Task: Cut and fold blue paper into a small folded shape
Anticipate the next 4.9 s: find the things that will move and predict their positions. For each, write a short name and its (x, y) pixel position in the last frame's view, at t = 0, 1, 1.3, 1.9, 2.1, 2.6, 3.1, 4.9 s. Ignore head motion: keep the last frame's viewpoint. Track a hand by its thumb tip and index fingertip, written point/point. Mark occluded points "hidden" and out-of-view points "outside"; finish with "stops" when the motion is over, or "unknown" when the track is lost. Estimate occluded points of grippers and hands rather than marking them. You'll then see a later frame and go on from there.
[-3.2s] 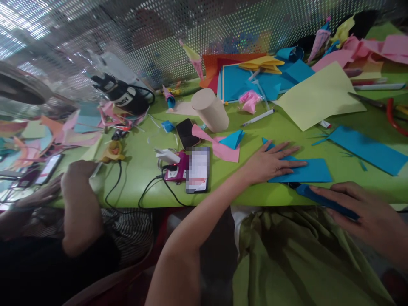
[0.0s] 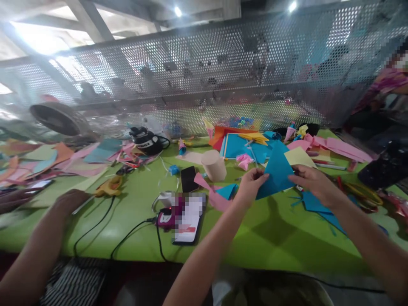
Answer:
blue paper sheet with creases: (276, 173) (277, 174) (277, 177) (267, 202) (270, 214) (276, 232) (274, 226) (272, 221)
left hand: (272, 173)/(266, 176) (279, 193)/(268, 165) (264, 183)/(266, 172) (262, 211)/(244, 189) (262, 223)/(239, 192) (263, 252)/(274, 240) (260, 245)/(262, 246) (257, 232)/(255, 226)
right hand: (286, 175)/(285, 174) (285, 175)/(298, 182) (290, 171)/(301, 181) (293, 216)/(284, 205) (299, 236)/(286, 222) (305, 249)/(296, 248) (303, 237)/(298, 232) unknown

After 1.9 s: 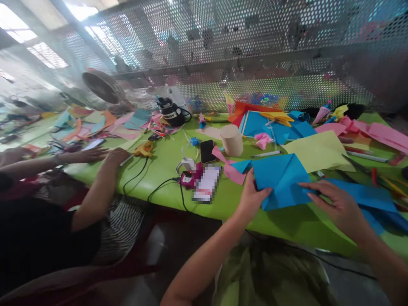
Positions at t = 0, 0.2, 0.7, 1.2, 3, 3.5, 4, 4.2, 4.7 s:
blue paper sheet with creases: (282, 180) (282, 191) (285, 209) (284, 203) (283, 199) (285, 202) (282, 201) stops
left hand: (274, 187)/(260, 165) (273, 198)/(253, 167) (269, 222)/(282, 215) (268, 216)/(269, 217) (266, 205)/(265, 200) (265, 205)/(265, 199) (264, 203)/(264, 199) stops
right hand: (308, 197)/(299, 186) (309, 217)/(298, 201) (313, 229)/(303, 227) (313, 218)/(308, 214) unknown

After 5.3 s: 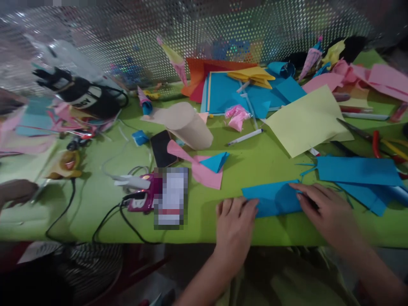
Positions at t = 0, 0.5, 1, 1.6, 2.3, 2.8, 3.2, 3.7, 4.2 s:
blue paper sheet with creases: (273, 199) (274, 198) (277, 199) (275, 198) (276, 201) (277, 196) (271, 205) (283, 213) (278, 201)
left hand: (253, 208)/(257, 201) (270, 235)/(278, 212) (276, 240)/(273, 214) (264, 238)/(272, 215) (247, 222)/(248, 204) (253, 207)/(262, 187) (275, 252)/(275, 239) (260, 249)/(270, 222) (250, 212)/(247, 222)
right hand: (300, 196)/(292, 186) (300, 194)/(290, 187) (287, 243)/(278, 221) (305, 236)/(297, 216) (305, 236)/(297, 216) (305, 228)/(303, 213) (296, 228)/(279, 222) (319, 222)/(303, 219) (305, 209)/(325, 221)

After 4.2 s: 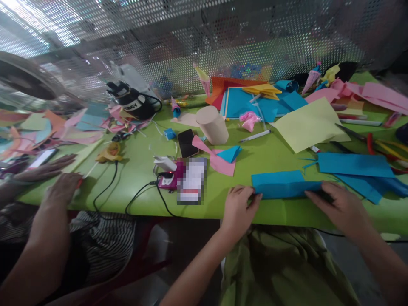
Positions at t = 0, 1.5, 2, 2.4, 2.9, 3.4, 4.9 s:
left hand: (258, 194)/(255, 202) (254, 187)/(254, 189) (254, 186)/(254, 189) (254, 187)/(256, 190) (262, 195)/(273, 188) (277, 212)/(284, 191) (258, 221)/(261, 197)

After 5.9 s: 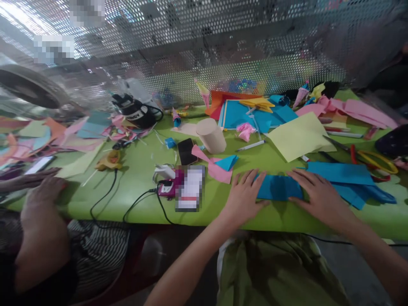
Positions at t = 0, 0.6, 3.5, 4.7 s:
blue paper sheet with creases: (279, 188) (284, 181) (287, 138) (289, 143)
left hand: (269, 201)/(267, 173) (268, 174)/(268, 163) (273, 148)/(273, 144) (277, 147)/(274, 150)
right hand: (289, 195)/(288, 174) (300, 175)/(296, 177) (304, 143)/(309, 140) (298, 147)/(295, 143)

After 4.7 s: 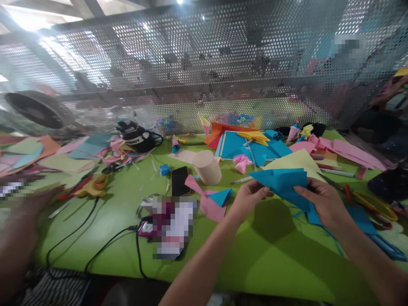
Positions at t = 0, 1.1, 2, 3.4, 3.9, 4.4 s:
blue paper sheet with creases: (285, 183) (277, 204) (283, 217) (301, 201) (300, 197) (294, 201)
left hand: (274, 188)/(270, 188) (267, 193)/(267, 196) (275, 202)/(273, 209) (275, 204)/(272, 206) (265, 200)/(263, 200) (274, 194)/(274, 194)
right hand: (294, 187)/(291, 182) (287, 192)/(284, 186) (280, 194)/(284, 195) (300, 182)/(298, 175) (306, 179)/(305, 170) (294, 187)/(294, 180)

